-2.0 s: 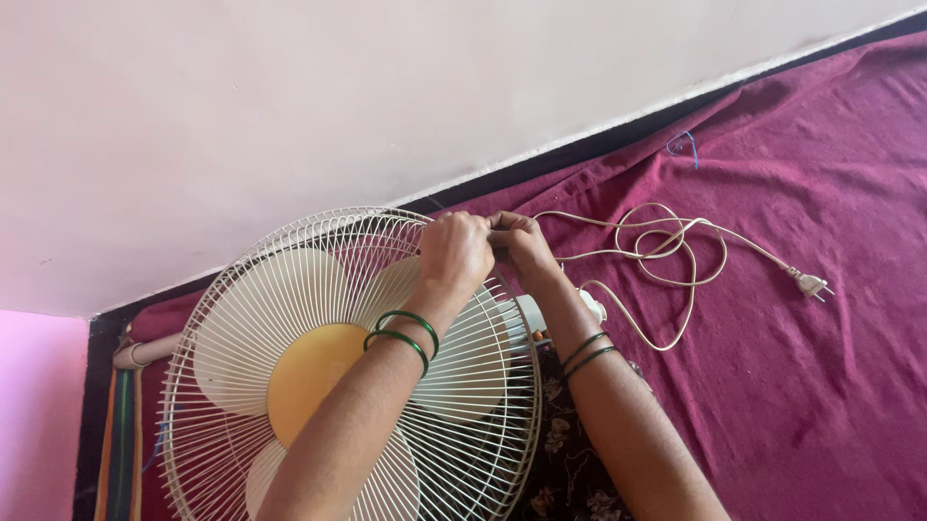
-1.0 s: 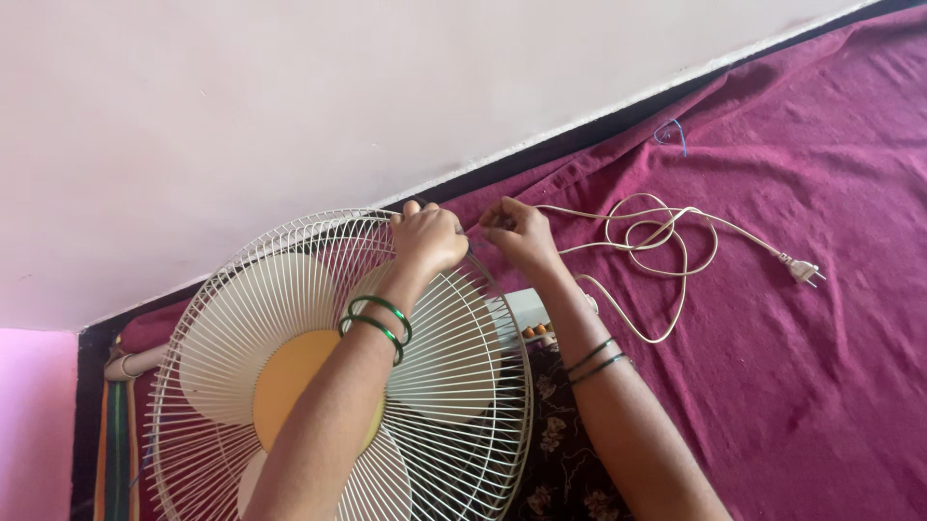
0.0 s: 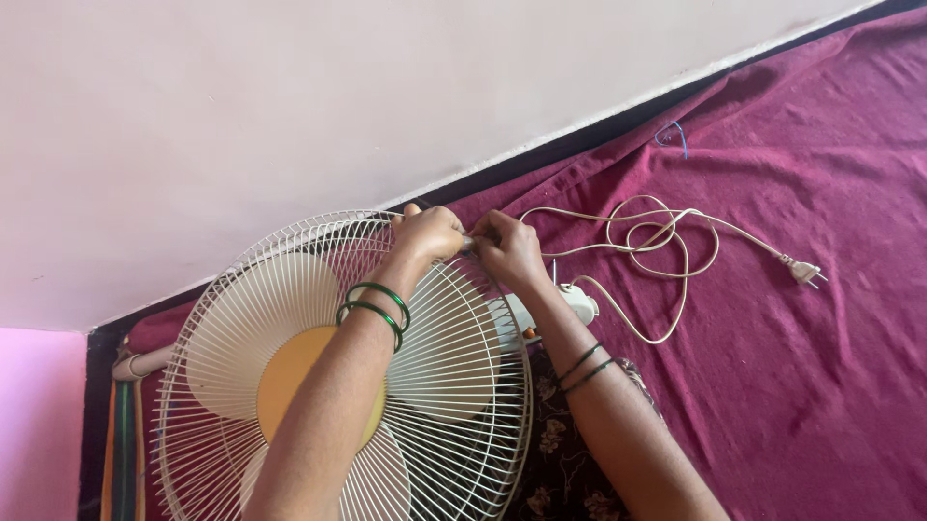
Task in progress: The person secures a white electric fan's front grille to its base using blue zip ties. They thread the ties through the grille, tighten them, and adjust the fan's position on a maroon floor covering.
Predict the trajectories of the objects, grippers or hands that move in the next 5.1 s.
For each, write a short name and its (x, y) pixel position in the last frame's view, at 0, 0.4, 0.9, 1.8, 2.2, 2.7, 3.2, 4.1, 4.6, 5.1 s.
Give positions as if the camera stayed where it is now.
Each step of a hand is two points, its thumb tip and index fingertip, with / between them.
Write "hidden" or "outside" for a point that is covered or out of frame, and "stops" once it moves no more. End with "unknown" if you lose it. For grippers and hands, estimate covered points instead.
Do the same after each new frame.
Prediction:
blue zip tie: (468, 243) (464, 248) (464, 246) (465, 249) hidden hidden hidden (449, 241) stops
left hand: (473, 243)/(457, 254) (455, 244)/(462, 247) (463, 238)/(461, 244) (463, 245)/(463, 244) (461, 239)/(462, 239) (459, 241)/(460, 236) (450, 240)/(438, 209) (452, 203)/(430, 195) (413, 293)/(385, 254) (409, 316)/(355, 257)
right hand: (482, 239)/(477, 230) (478, 254)/(471, 242) (476, 251)/(472, 240) (476, 255)/(474, 245) (471, 251)/(473, 244) (468, 243)/(472, 241) (474, 247)/(472, 244) (487, 249)/(469, 248) (473, 237)/(463, 245) (506, 220)/(501, 218)

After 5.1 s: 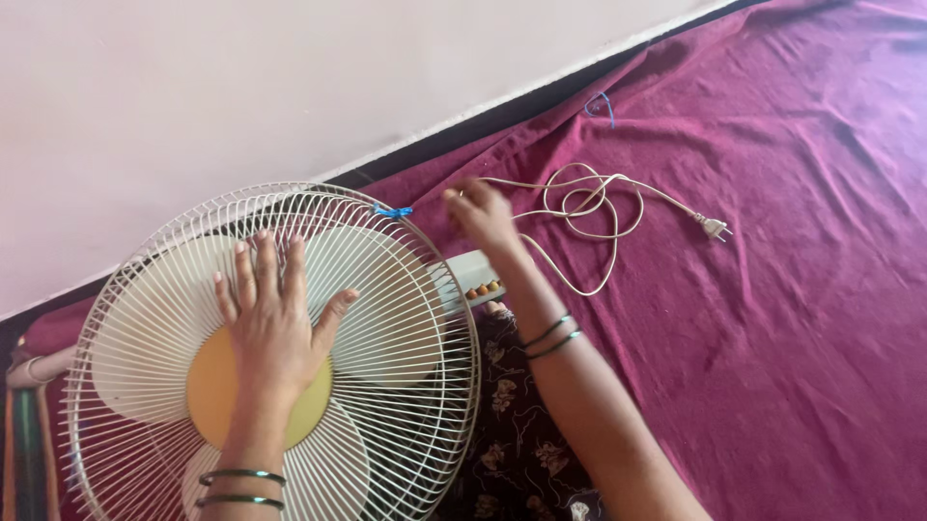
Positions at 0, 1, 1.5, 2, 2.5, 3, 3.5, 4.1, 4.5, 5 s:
white electric fan: (275, 369) (272, 373) (270, 377) (268, 381) (272, 378) (269, 376) (272, 379) (267, 382) (246, 407) (251, 412)
white power cord with plug: (591, 210) (591, 210) (591, 210) (591, 210) (591, 210) (591, 210) (591, 210) (591, 210) (605, 240) (681, 174)
left hand: (352, 294)/(290, 236) (350, 269)/(296, 217) (349, 270)/(294, 218) (349, 272)/(296, 217) (351, 271)/(294, 217) (344, 267)/(289, 218) (342, 266)/(285, 216) (340, 267)/(281, 218) (338, 266)/(280, 219) (343, 270)/(274, 215)
right hand: (450, 196)/(446, 194) (551, 264)/(552, 238) (516, 280)/(522, 246) (502, 293)/(532, 238) (499, 295)/(514, 252) (505, 261)/(521, 222) (501, 268)/(518, 223) (536, 244)/(523, 224) (569, 292)/(573, 243) (667, 198)/(661, 196)

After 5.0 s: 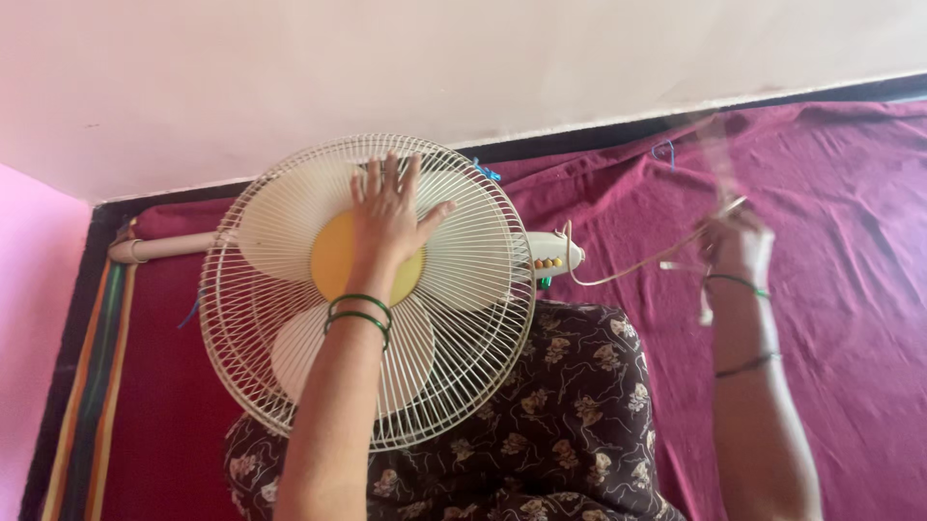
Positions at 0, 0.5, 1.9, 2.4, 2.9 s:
white electric fan: (368, 282) (359, 287) (354, 296) stops
white power cord with plug: (717, 221) (541, 222) (357, 222) (366, 221) (249, 232)
left hand: (453, 205)/(412, 152) (452, 212)/(405, 190) (398, 244)/(371, 176) (394, 265)/(350, 187) (208, 268)/(141, 231)
right hand: (710, 219)/(705, 217) (556, 209)/(515, 210) (479, 289)/(475, 288) (441, 269)/(431, 256) (472, 239)/(470, 233)

